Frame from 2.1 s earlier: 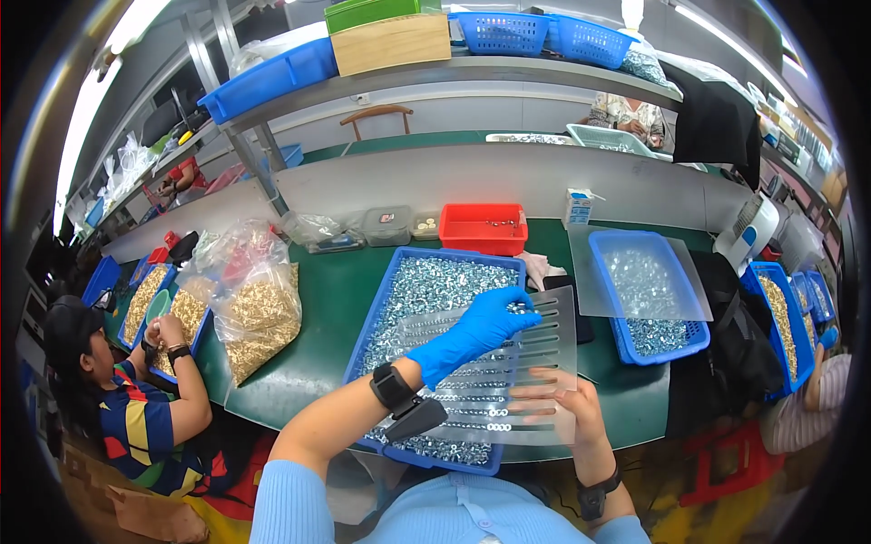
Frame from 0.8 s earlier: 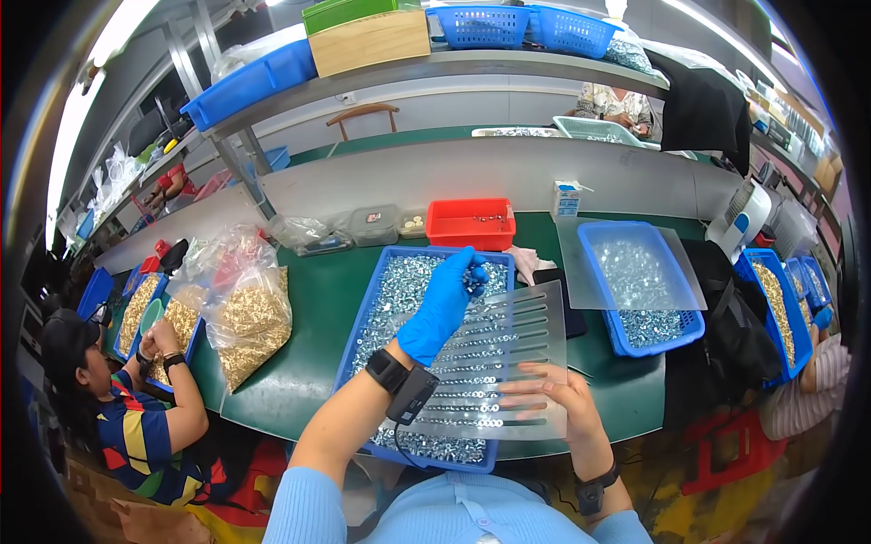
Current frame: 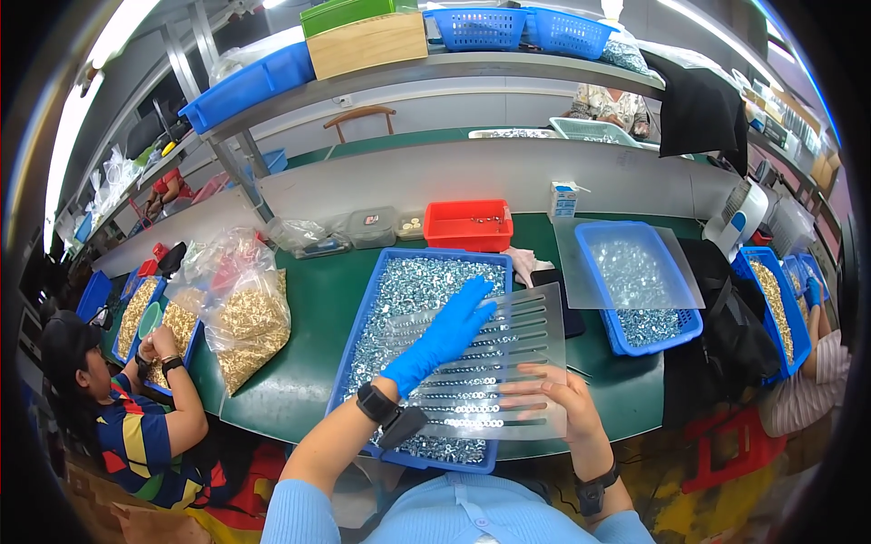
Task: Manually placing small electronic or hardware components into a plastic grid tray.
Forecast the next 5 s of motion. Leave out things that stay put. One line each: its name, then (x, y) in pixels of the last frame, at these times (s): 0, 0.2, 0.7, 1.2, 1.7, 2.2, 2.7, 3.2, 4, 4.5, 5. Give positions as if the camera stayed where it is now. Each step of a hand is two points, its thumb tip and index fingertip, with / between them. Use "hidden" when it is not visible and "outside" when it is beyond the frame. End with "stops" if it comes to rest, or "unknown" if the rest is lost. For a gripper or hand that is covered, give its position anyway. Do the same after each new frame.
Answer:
clear slotted plastic grid tray: (476, 364) (477, 364) (484, 375) (544, 384) (502, 377) (476, 372) (479, 370) (481, 370) (481, 369) (482, 370) (487, 361)
handful of small silver parts: hidden hidden hidden hidden (412, 308) (505, 296) (501, 295) (495, 292) hidden hidden hidden
left hand: (491, 309)/(491, 292) (512, 361)/(513, 328) (436, 301)/(428, 275) (462, 333)/(468, 305) (425, 312)/(425, 303) (516, 305)/(516, 296) (516, 305)/(516, 296) (512, 303)/(513, 296) (541, 310)/(542, 310) (499, 352)/(504, 327) (500, 444)/(520, 395)
right hand: (545, 383)/(521, 367) (546, 383)/(523, 367) (570, 397)/(544, 378) (651, 418)/(614, 396) (594, 398)/(564, 378) (552, 392)/(526, 371) (551, 393)/(526, 373) (551, 393)/(527, 372) (550, 391)/(527, 373) (550, 390)/(527, 375) (554, 367)/(523, 365)

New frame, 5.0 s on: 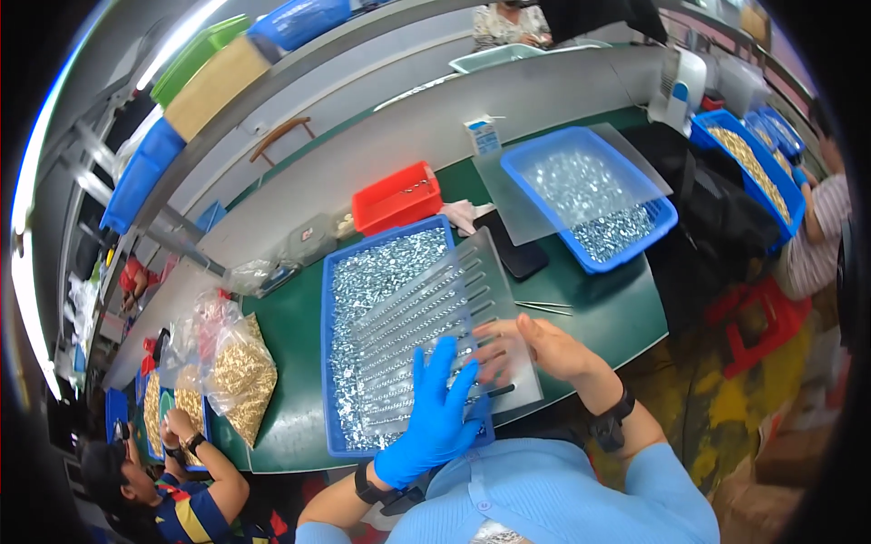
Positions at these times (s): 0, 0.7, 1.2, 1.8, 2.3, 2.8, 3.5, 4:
clear slotted plastic grid tray: (438, 340) (433, 343) (428, 354) (496, 319) (454, 302) (423, 328) stops
handful of small silver parts: hidden hidden hidden hidden hidden (449, 322) (444, 329) (423, 346)
left hand: (489, 416)/(482, 364) (453, 413)/(434, 378) (489, 417)/(471, 376) (376, 336)/(358, 314) (384, 359)/(373, 347) (460, 322)/(454, 310) (430, 296)/(439, 295) (385, 324)/(408, 327)
right hand: (509, 322)/(481, 329) (499, 334)/(498, 326) (519, 350)/(490, 348) (612, 344)/(583, 310) (510, 337)/(501, 305) (472, 363)/(462, 333) (474, 365)/(470, 336) (473, 366)/(470, 338)

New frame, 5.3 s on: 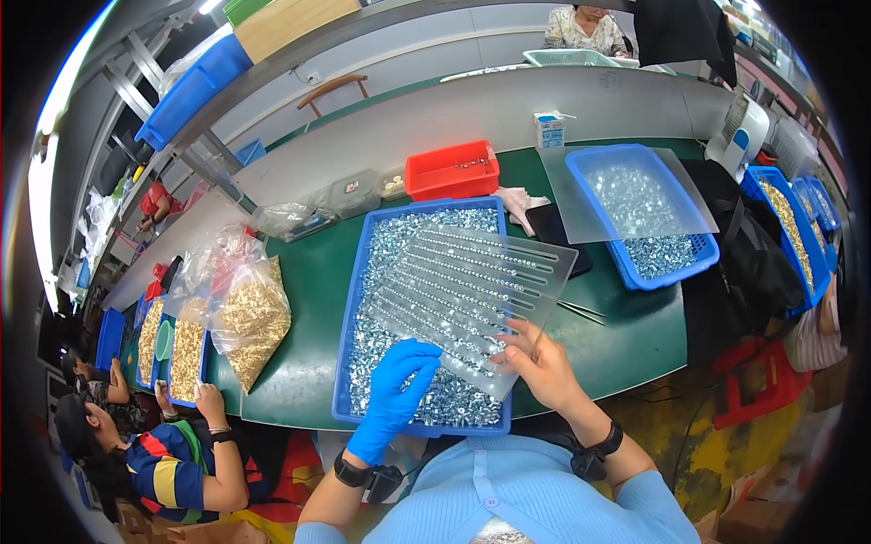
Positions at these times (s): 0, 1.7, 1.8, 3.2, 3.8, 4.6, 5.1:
left hand: (435, 374)/(444, 360) (482, 397)/(474, 358) (488, 407)/(483, 363) (499, 394)/(464, 338) (499, 394)/(459, 338) (499, 394)/(464, 335) (333, 322)/(326, 307)
right hand: (508, 351)/(507, 322) (517, 354)/(508, 321) (518, 355)/(508, 320) (538, 339)/(510, 324) (543, 324)/(483, 324) (517, 339)/(506, 320) (542, 323)/(524, 307)

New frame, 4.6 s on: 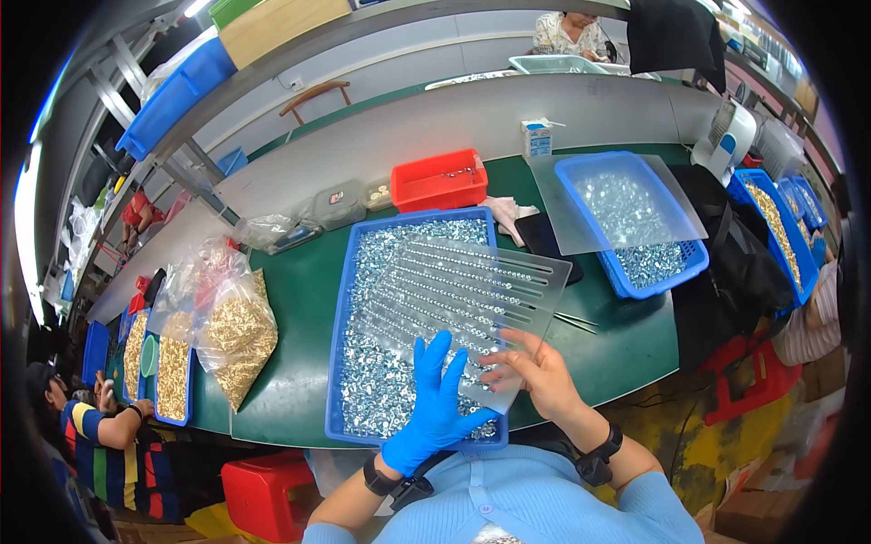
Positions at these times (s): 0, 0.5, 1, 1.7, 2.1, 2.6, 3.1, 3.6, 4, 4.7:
clear slotted plastic grid tray: (464, 311) (460, 310) (419, 341) (420, 340) (438, 345) (439, 342) (440, 345) (436, 344) (438, 344) (440, 356)
metal tweezers: (574, 322) (574, 322) (574, 322) (574, 322) (574, 322) (574, 322) (571, 316) (567, 310) (556, 319) (558, 329)
left hand: (495, 407)/(460, 351) (323, 339)/(314, 323) (304, 374)/(320, 360) (329, 379)/(333, 360) (348, 398)/(351, 381) (343, 333)/(346, 326) (344, 336)/(353, 331) (340, 337)/(350, 334) (339, 336)/(352, 334) (339, 345)/(355, 344)
right hand: (512, 352)/(499, 333) (537, 336)/(518, 320) (523, 346)/(501, 335) (523, 338)/(523, 349) (539, 322)/(539, 331) (539, 328)/(536, 326) (575, 316)/(571, 305) (556, 313)/(554, 310) (547, 324)/(546, 324) (548, 336)/(547, 336)

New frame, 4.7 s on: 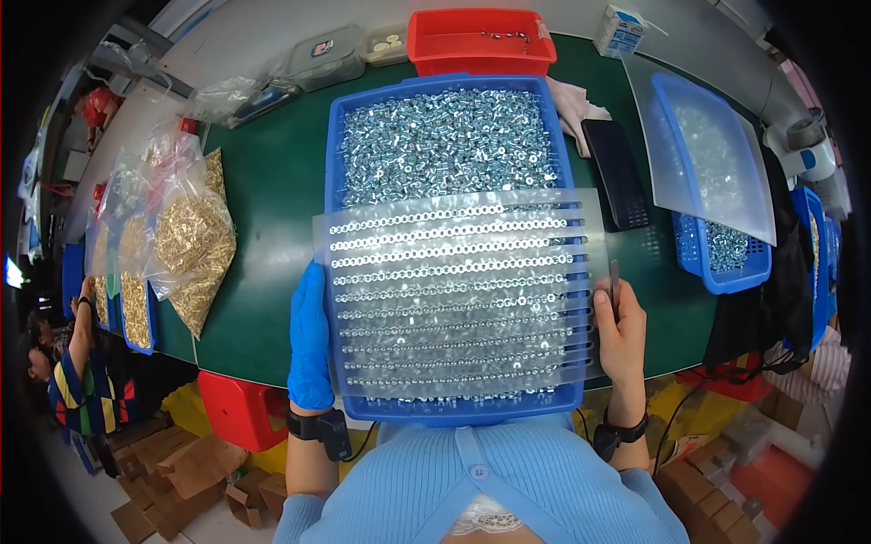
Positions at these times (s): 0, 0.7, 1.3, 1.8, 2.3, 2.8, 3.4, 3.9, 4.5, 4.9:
clear slotted plastic grid tray: (460, 295) (464, 280) (457, 262) (458, 256) (462, 266) (460, 293) (464, 306) (461, 304) (459, 301) (454, 302)
metal tweezers: (615, 290) (612, 269) (602, 258) (600, 250) (609, 264) (623, 292) (634, 299) (611, 377) (409, 387) (405, 386)
left hand: (315, 269)/(339, 260) (318, 253)/(344, 243) (312, 239)/(331, 230) (313, 232)/(334, 228) (319, 238)/(336, 223) (324, 264)/(344, 244) (330, 284)/(338, 257) (331, 280)/(342, 255) (344, 274)/(352, 248) (341, 275)/(351, 249)
right hand: (601, 293)/(597, 289) (599, 269)/(598, 278) (588, 258)/(586, 256) (586, 253)/(584, 248) (596, 264)/(589, 258) (612, 285)/(599, 276) (621, 303)/(610, 294) (597, 366)/(566, 355) (399, 388)/(396, 379) (397, 385)/(394, 378)

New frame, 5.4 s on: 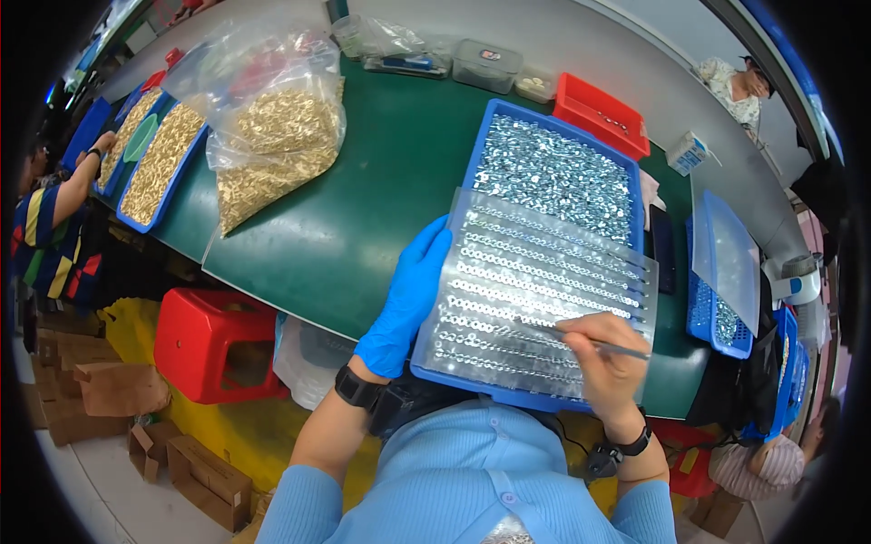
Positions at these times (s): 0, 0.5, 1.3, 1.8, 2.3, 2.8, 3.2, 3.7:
metal tweezers: (588, 341) (673, 347) (649, 343) (657, 347) (645, 343) (647, 345) (648, 350) (650, 357)
left hand: (448, 233)/(450, 219) (433, 235)/(439, 222) (443, 241)/(440, 220) (438, 241)/(439, 219) (429, 240)/(437, 226) (443, 246)/(433, 216) (451, 256)/(433, 210) (448, 260)/(429, 212)
right hand: (557, 341)/(559, 334) (674, 341)/(673, 339) (638, 339)/(631, 330) (639, 346)/(638, 332) stops

